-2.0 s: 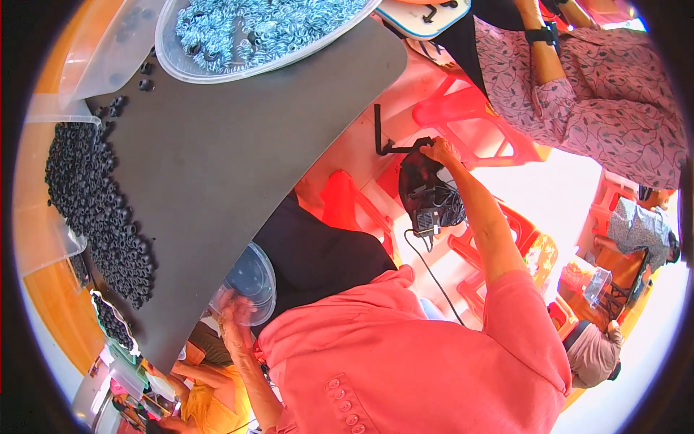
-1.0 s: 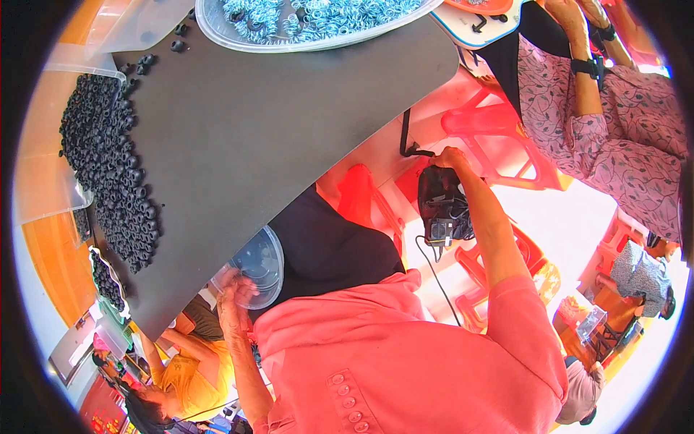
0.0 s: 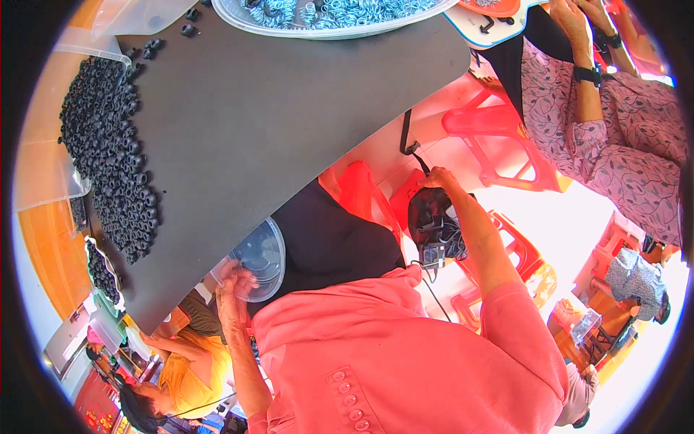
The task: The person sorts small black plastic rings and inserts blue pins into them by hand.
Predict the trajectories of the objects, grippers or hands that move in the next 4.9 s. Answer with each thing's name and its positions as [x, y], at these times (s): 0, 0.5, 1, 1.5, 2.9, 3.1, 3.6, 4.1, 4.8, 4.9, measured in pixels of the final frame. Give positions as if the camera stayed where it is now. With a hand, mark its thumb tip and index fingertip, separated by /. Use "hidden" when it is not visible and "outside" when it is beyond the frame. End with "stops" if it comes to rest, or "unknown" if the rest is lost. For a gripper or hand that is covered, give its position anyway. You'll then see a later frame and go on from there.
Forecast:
black bag with cables: [434, 225] [438, 231] [447, 231] [440, 242] stops
small clear plastic bowl: [252, 260] [255, 259] [260, 250] [276, 260] [244, 296] [237, 325] hidden outside outside outside
left hand: [229, 275]/[236, 261] [229, 275]/[237, 260] [231, 273]/[239, 258] [241, 282]/[252, 263] [220, 321]/[236, 292] [227, 305]/[237, 287] [222, 289]/[238, 276] [227, 290]/[242, 276] stops
right hand: [417, 182]/[432, 178] [423, 191]/[438, 183] [425, 188]/[437, 181] [322, 195]/[328, 196] [237, 285]/[230, 272] [224, 321]/[199, 315] unknown

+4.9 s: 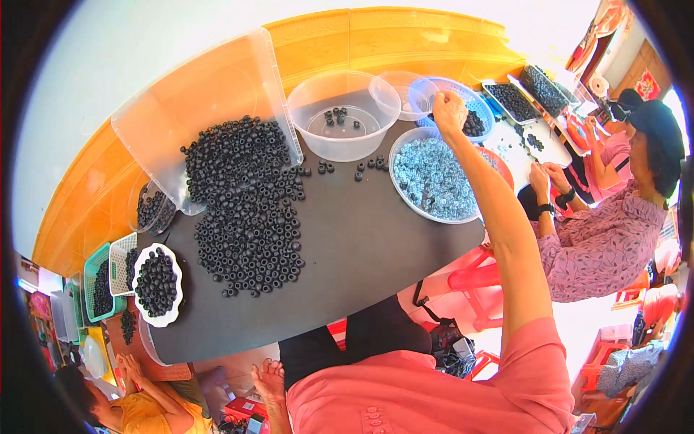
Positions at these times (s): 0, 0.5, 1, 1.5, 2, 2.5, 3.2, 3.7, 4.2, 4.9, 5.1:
handful of blue spring pins: hidden hidden hidden hidden hidden hidden [440, 155] [392, 160] [333, 203] [326, 219] [322, 220]
left hand: [249, 365]/[267, 360] [247, 365]/[263, 356] [265, 360]/[288, 349] [277, 359]/[302, 348] [284, 355]/[310, 346] [290, 352]/[314, 345] [294, 352]/[316, 345] [296, 352]/[319, 345] [295, 357]/[318, 349] [350, 314]/[358, 302] [333, 293]/[341, 286]
right hand: [437, 96]/[437, 99] [390, 127]/[383, 130] [329, 200]/[332, 200] [443, 162]/[444, 157] [439, 168]/[439, 152] [428, 170]/[433, 151] [430, 153]/[436, 152] [377, 155]/[382, 156] [330, 186]/[331, 189] [333, 220]/[327, 206] [320, 237]/[314, 205]

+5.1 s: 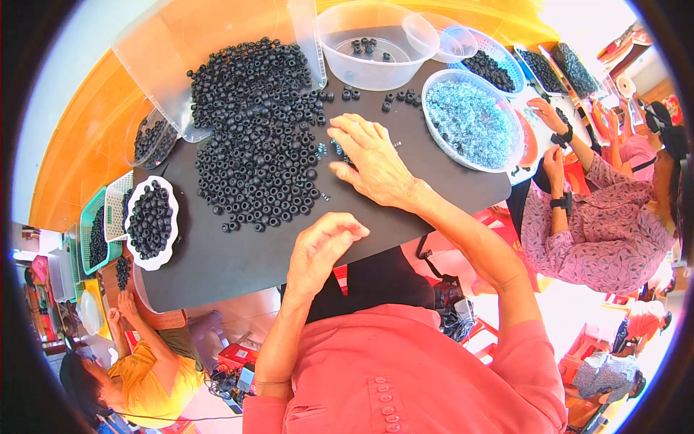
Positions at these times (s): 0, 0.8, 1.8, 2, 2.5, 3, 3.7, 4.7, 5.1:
handful of blue spring pins: [342, 152] [355, 153] [339, 152] [330, 151] [331, 151] [331, 156] [336, 135] [339, 147] [339, 147]
left hand: [350, 234]/[358, 226] [297, 213]/[310, 206] [313, 221]/[322, 216] [315, 221]/[323, 215] [315, 222]/[323, 217] [314, 223]/[323, 218] [317, 219]/[326, 216] [341, 228]/[341, 217] [343, 228]/[344, 217]
right hand: [337, 170]/[335, 135] [366, 138]/[362, 123] [332, 151]/[330, 139] [328, 154]/[324, 140] [325, 158]/[323, 144] [329, 169]/[324, 146] [321, 122]/[339, 120] [369, 110]/[369, 97] [367, 102]/[368, 91]

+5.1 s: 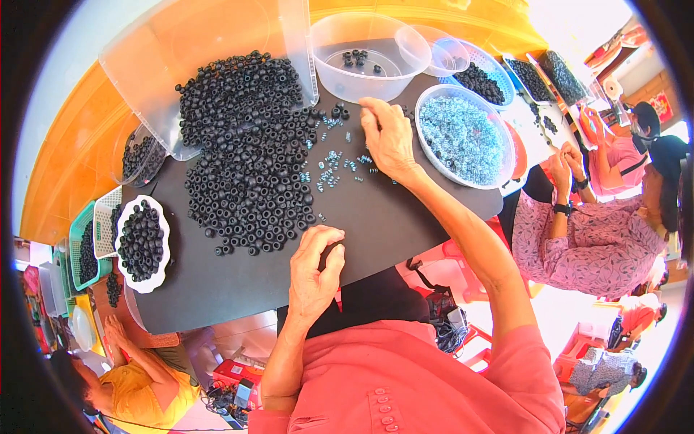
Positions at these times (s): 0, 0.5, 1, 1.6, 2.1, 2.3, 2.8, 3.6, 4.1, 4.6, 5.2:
handful of blue spring pins: [333, 166] [332, 167] [320, 180] [320, 176] [326, 176] [327, 177] [340, 123] [335, 155] stops
right hand: [359, 119]/[360, 108] [343, 151]/[349, 128] [317, 193]/[306, 173] [311, 186]/[314, 167] [313, 180]/[322, 171] [313, 181]/[328, 177] [322, 87]/[342, 113] [399, 124]/[381, 150] [391, 128]/[380, 146] [362, 187]/[361, 173] [364, 182]/[364, 174]

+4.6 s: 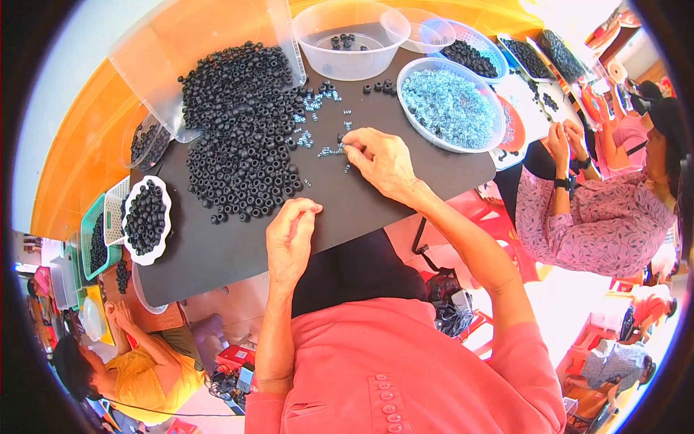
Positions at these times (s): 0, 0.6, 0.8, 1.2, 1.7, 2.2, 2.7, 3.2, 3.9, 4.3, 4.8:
black plastic ring: hidden hidden hidden hidden [303, 190] [290, 195] [284, 217] [294, 215] [295, 213] [295, 216] [292, 222]
blue spring pin: hidden hidden hidden hidden hidden hidden [306, 184] [315, 182] [292, 209] [295, 214] [292, 221]
left hand: [309, 214]/[316, 210] [312, 212]/[316, 208] [305, 216]/[313, 212] [286, 231]/[292, 226] [291, 230]/[296, 225] [287, 205]/[287, 193] [285, 221]/[285, 209] [294, 221]/[295, 209] [299, 221]/[298, 209] [298, 225]/[296, 212] [291, 229]/[292, 220]
right hand: [348, 157]/[347, 144] [350, 152]/[350, 145] [347, 164]/[346, 160] [338, 168]/[333, 157] [312, 194]/[304, 183] [297, 199]/[287, 185] [317, 178]/[309, 165] [321, 185]/[317, 179] [305, 210]/[293, 205] [302, 214]/[298, 208] [307, 171]/[302, 165]

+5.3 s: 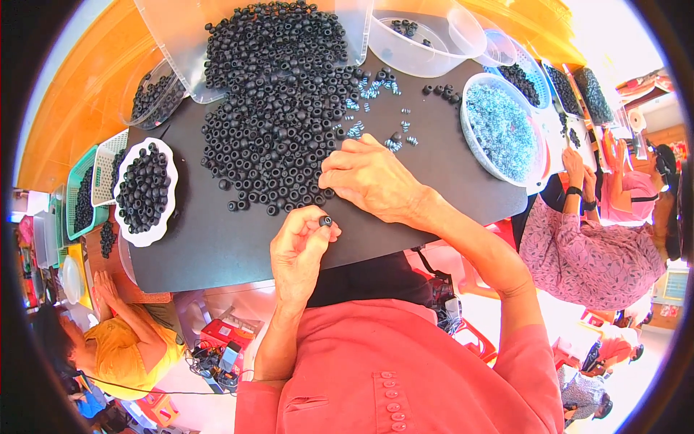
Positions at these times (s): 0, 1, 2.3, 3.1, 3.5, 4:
black plastic ring: [325, 221] [334, 216] [341, 213] stops
blue spring pin: [326, 221] [335, 215] [342, 213] [342, 212] [341, 212] hidden
left hand: [326, 228]/[326, 216] [331, 222]/[335, 206] [335, 219]/[342, 205] [333, 211]/[343, 201] [338, 221]/[342, 210] [342, 219]/[343, 211]
right hand: [342, 193]/[329, 185] [346, 211]/[332, 206] [352, 227]/[335, 206] [350, 214]/[337, 198] [352, 213]/[342, 202] [352, 211]/[344, 200]

